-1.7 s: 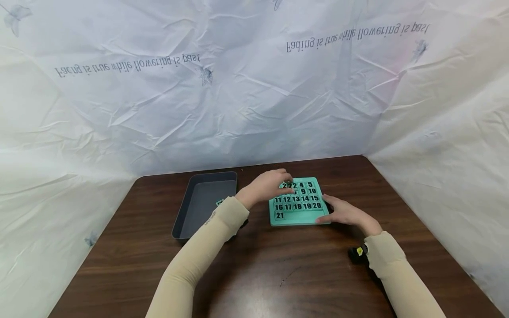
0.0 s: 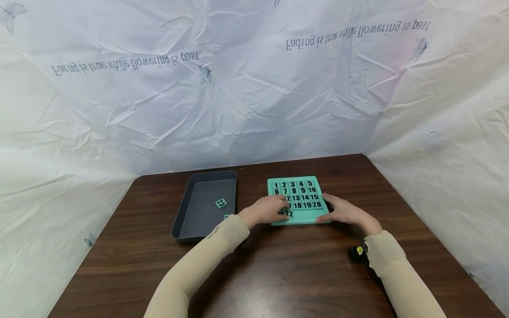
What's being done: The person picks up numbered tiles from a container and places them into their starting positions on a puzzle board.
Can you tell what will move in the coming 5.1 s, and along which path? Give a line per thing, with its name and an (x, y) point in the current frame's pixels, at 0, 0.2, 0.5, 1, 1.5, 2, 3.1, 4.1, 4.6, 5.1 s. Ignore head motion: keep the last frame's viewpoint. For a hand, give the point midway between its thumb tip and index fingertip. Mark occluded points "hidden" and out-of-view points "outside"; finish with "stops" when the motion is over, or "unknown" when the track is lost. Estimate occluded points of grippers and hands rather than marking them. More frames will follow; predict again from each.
green tile numbered 23: (221, 202) (221, 202) (221, 202) (221, 202) (221, 202) (221, 202) (220, 204) (221, 196) (223, 180) (246, 161)
left hand: (292, 218) (292, 218) (292, 219) (287, 206) (256, 182) (233, 184) (220, 205) (221, 200) (223, 181) (247, 162)

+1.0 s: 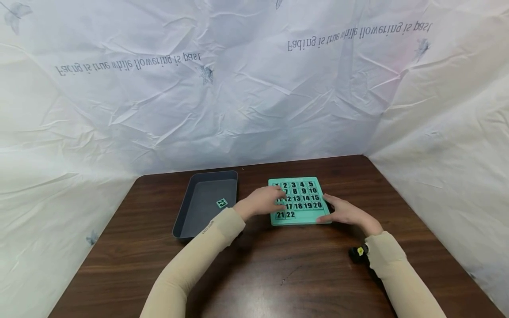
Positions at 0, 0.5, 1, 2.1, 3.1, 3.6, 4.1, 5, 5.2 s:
green tile numbered 23: (222, 203) (222, 203) (222, 203) (222, 203) (222, 196) (224, 180) (248, 160) (303, 174) (305, 184)
left hand: (288, 206) (257, 182) (234, 184) (221, 205) (222, 199) (224, 181) (249, 162) (304, 177) (306, 186)

